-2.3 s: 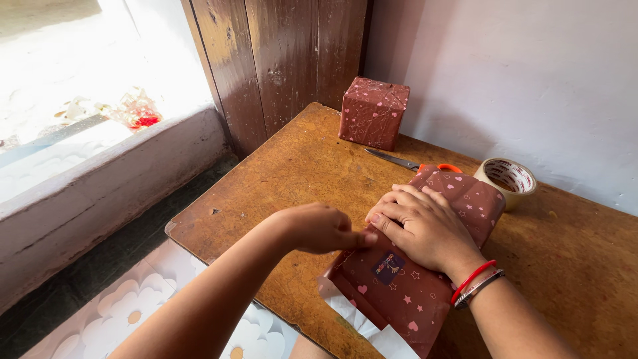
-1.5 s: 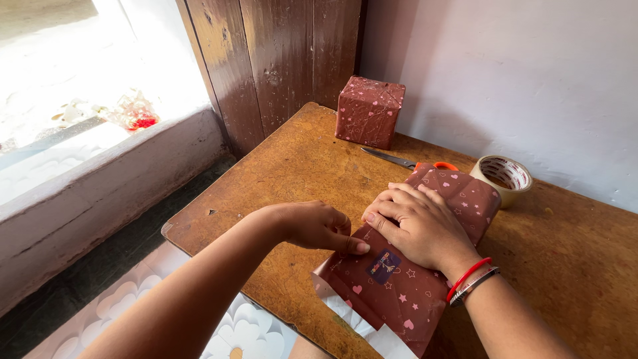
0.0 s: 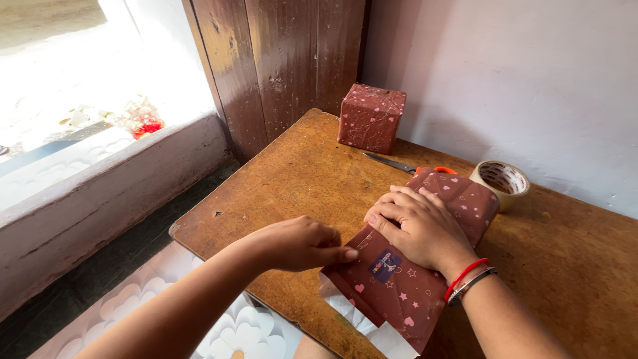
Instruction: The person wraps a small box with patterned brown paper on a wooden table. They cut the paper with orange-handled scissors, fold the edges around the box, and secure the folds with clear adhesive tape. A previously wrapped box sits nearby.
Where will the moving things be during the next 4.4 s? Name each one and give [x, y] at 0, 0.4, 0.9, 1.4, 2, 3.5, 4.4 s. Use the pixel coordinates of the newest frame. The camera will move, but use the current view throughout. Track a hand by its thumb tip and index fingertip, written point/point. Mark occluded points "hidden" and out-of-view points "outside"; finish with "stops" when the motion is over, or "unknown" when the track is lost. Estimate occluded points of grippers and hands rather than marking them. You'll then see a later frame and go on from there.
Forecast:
left hand: [356, 257]/[329, 262] [344, 269]/[334, 270] [311, 261]/[284, 273] [377, 230]/[346, 237] [345, 250]/[328, 253] [318, 229]/[311, 245] [334, 212]/[358, 228]

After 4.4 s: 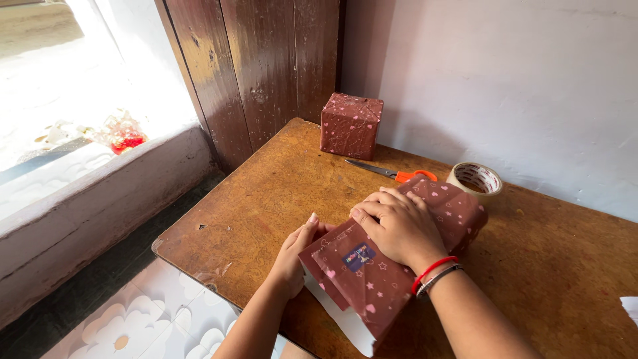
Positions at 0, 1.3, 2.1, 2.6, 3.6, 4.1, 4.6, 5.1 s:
long box in brown patterned wrapping paper: [395, 253] [409, 254] [372, 236] stops
left hand: [312, 217]/[338, 232] [436, 295]/[424, 241] [405, 207]/[394, 175] [401, 208]/[391, 180] stops
right hand: [355, 214]/[358, 212] [474, 193]/[452, 183] [448, 282]/[456, 253] [448, 282]/[454, 264] [440, 284]/[449, 268] [411, 276]/[409, 258] [418, 277]/[419, 265] [428, 279]/[432, 267]

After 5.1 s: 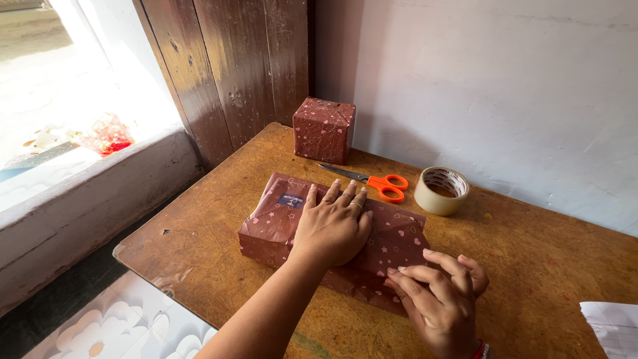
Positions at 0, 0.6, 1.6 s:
left hand: [368, 214]/[360, 187] [368, 214]/[361, 187] [370, 230]/[376, 204]
right hand: [389, 286]/[392, 274] [415, 297]/[429, 273] [440, 273]/[454, 259]

